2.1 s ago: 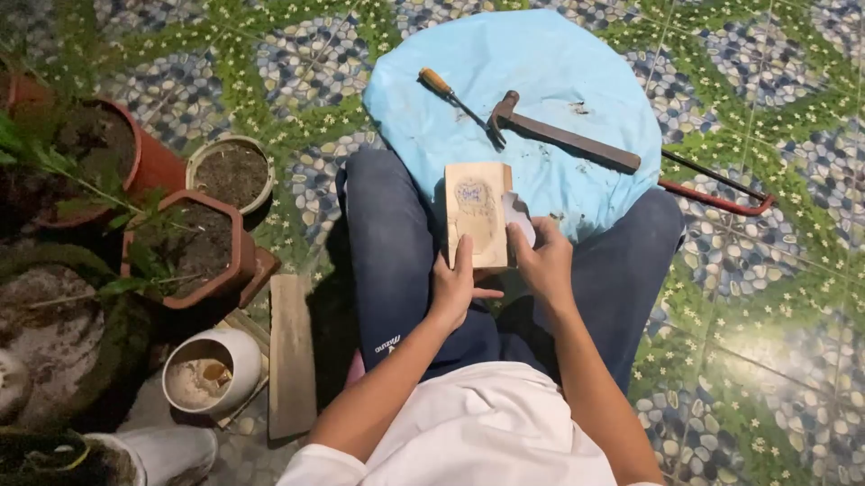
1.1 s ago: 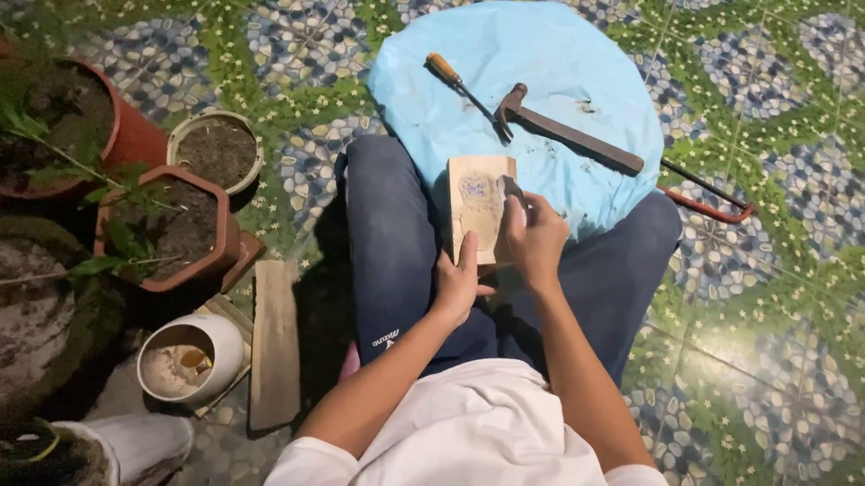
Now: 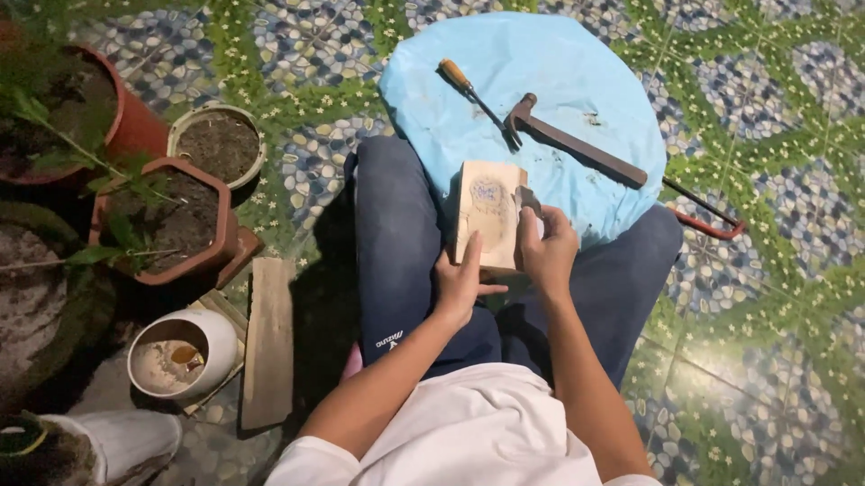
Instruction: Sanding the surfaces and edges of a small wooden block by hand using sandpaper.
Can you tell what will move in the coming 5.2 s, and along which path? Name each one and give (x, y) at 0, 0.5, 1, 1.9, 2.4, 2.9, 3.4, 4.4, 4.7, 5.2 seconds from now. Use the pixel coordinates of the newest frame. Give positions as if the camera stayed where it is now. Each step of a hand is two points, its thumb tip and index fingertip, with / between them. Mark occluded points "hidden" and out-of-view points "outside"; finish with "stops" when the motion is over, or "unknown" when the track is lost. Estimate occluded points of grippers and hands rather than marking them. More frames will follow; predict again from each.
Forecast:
piece of sandpaper: (530, 208) (531, 202) (525, 198) (516, 198) (519, 203) (518, 199) (519, 191) (518, 211) (518, 208) (515, 221)
left hand: (479, 227)/(451, 237) (483, 236)/(441, 238) (480, 244)/(444, 249) (478, 250)/(439, 245) (477, 240)/(441, 240) (479, 241)/(442, 246) (499, 251)/(449, 242) (477, 239)/(446, 248) stops
right hand: (528, 213)/(531, 213) (535, 211)/(541, 204) (525, 200)/(537, 182) (518, 217)/(507, 201) (520, 221)/(506, 207) (520, 221)/(504, 202) (521, 223)/(508, 197) (519, 240)/(508, 219) (517, 239)/(505, 215) (512, 253)/(507, 231)

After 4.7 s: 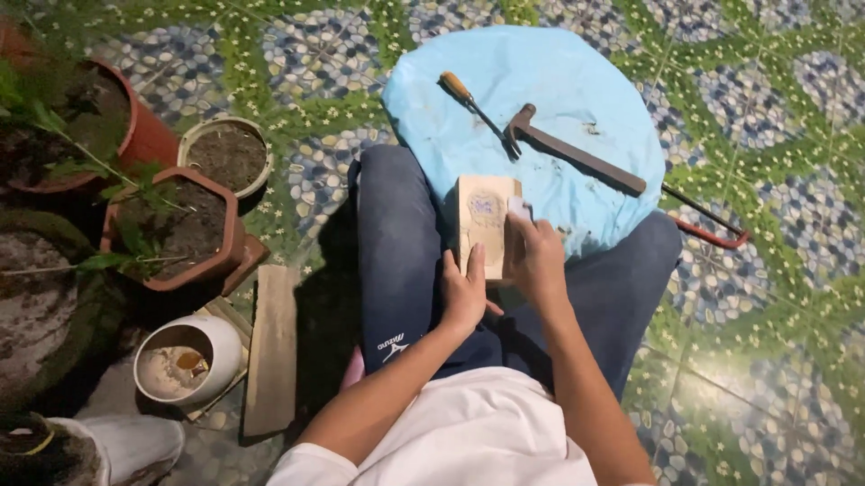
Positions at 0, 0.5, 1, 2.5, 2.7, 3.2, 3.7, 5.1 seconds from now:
small wooden block: (488, 228) (487, 231) (484, 240) (465, 300) (462, 299) (460, 310) (455, 315) (457, 320)
piece of sandpaper: (520, 211) (518, 223) (518, 219) (496, 264) (499, 277) (488, 275) (480, 266) (476, 274)
left hand: (476, 242)/(446, 251) (477, 245)/(447, 255) (479, 256)/(448, 263) (473, 307)/(458, 325) (467, 307)/(453, 322) (466, 317)/(455, 335) (462, 321)/(447, 345) (462, 324)/(449, 350)
right hand: (520, 241)/(507, 218) (515, 255)/(510, 233) (515, 246)/(508, 224) (495, 280)/(483, 266) (499, 295)/(486, 274) (492, 292)/(477, 271) (485, 282)/(471, 265) (486, 300)/(468, 271)

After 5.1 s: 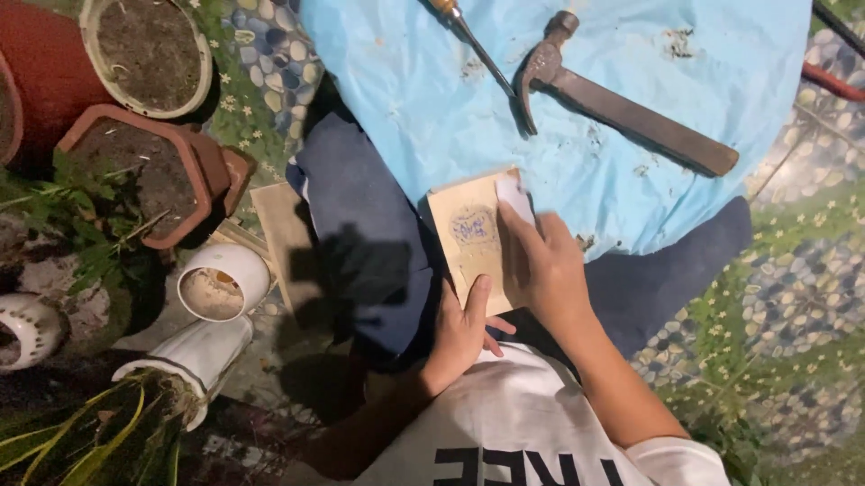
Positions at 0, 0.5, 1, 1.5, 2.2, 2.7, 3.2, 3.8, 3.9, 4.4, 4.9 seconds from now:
piece of sandpaper: (514, 198) (511, 186) (506, 177) (515, 202) (508, 178) (510, 184) (509, 191) (502, 176) (512, 196) (512, 200) (517, 207)
left hand: (483, 276)/(469, 269) (484, 281)/(464, 271) (483, 280)/(467, 272) (484, 279)/(468, 268) (486, 278)/(466, 268) (486, 283)/(468, 270) (484, 283)/(468, 273) (479, 278)/(465, 271) (469, 279)/(456, 273) (468, 278)/(443, 264) (470, 278)/(441, 266)
right hand: (522, 241)/(501, 203) (516, 227)/(493, 192) (512, 220)/(491, 182) (525, 243)/(500, 208) (508, 217)/(489, 183) (513, 223)/(493, 190) (518, 229)/(496, 196) (514, 207)/(481, 183) (522, 228)/(492, 206) (525, 232)/(495, 209) (526, 245)/(501, 215)

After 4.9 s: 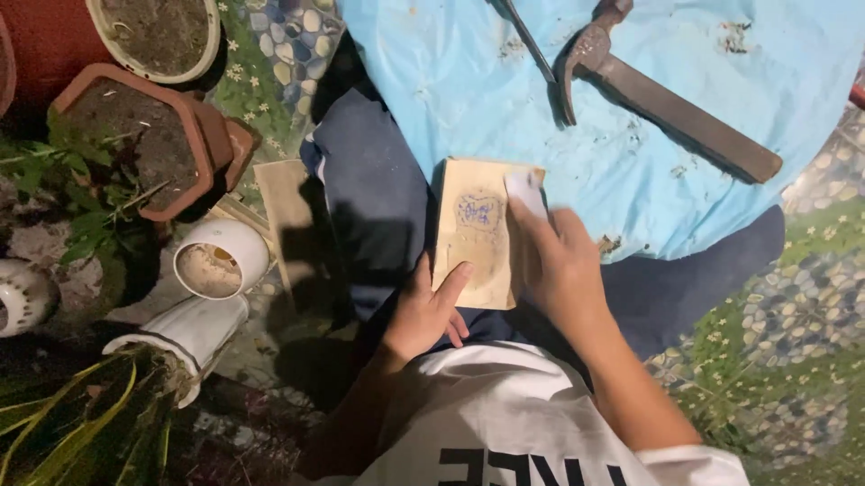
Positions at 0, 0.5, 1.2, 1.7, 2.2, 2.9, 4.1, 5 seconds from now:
small wooden block: (485, 234) (489, 234) (484, 229) (483, 230) (477, 225) (466, 217) (509, 208) (537, 178)
piece of sandpaper: (527, 193) (529, 211) (531, 228) (530, 244) (530, 244) (513, 167) (622, 231) (595, 140)
left hand: (473, 265)/(442, 250) (482, 272)/(459, 260) (476, 267)/(461, 255) (476, 264)/(464, 256) (474, 260)/(463, 258) (471, 250)/(444, 253) (535, 311)/(533, 282) (538, 226)/(482, 138)
right hand: (533, 233)/(511, 200) (546, 250)/(510, 215) (537, 261)/(512, 229) (533, 272)/(513, 246) (530, 276)/(513, 248) (510, 199)/(490, 173) (622, 233)/(620, 225) (605, 149)/(611, 120)

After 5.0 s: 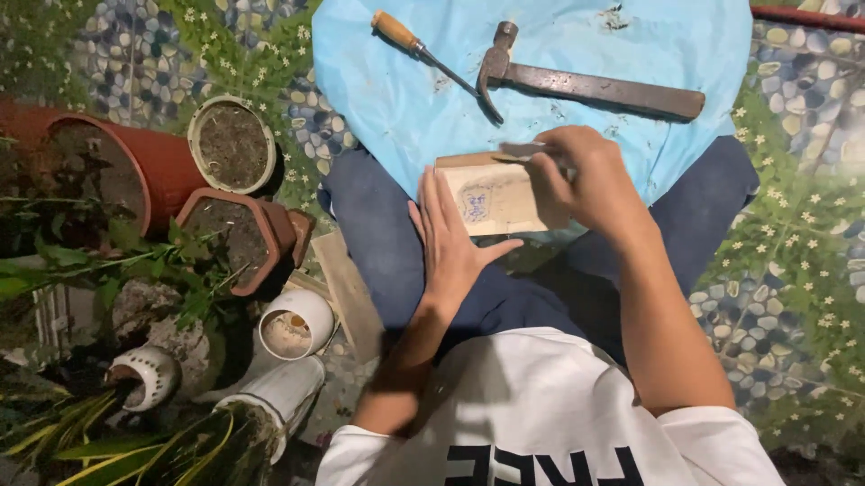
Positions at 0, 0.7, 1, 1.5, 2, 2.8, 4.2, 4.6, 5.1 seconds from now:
piece of sandpaper: (532, 153) (487, 158) (474, 159) (466, 164) (489, 156) (555, 165) (626, 196) (613, 243) (602, 230)
left hand: (521, 236)/(442, 172) (514, 230)/(434, 167) (515, 229)/(435, 167) (514, 229)/(433, 168) (513, 230)/(432, 168) (517, 234)/(423, 166) (483, 185)/(446, 146) (484, 189)/(448, 148) (479, 182)/(448, 145)
right hand: (541, 156)/(541, 135) (504, 163)/(509, 151) (492, 165)/(495, 156) (488, 173)/(488, 159) (508, 166)/(508, 154) (554, 173)/(567, 146) (632, 222)/(626, 205) (593, 279)/(609, 228) (600, 220)/(596, 225)

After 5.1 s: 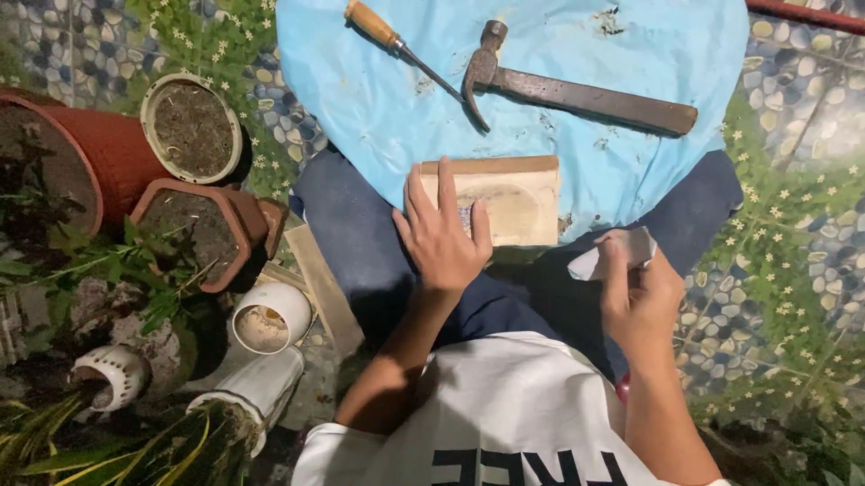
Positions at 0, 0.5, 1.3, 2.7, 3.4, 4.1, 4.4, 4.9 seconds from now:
piece of sandpaper: (612, 254) (573, 230) (573, 210) (568, 215) (570, 205) (573, 219) (574, 219) (569, 202)
right hand: (611, 243)/(605, 246) (569, 220)/(576, 215) (570, 204)/(588, 169) (562, 241)/(547, 196) (563, 235)/(549, 187) (568, 247)/(551, 202) (567, 249)/(550, 202) (563, 233)/(548, 187)

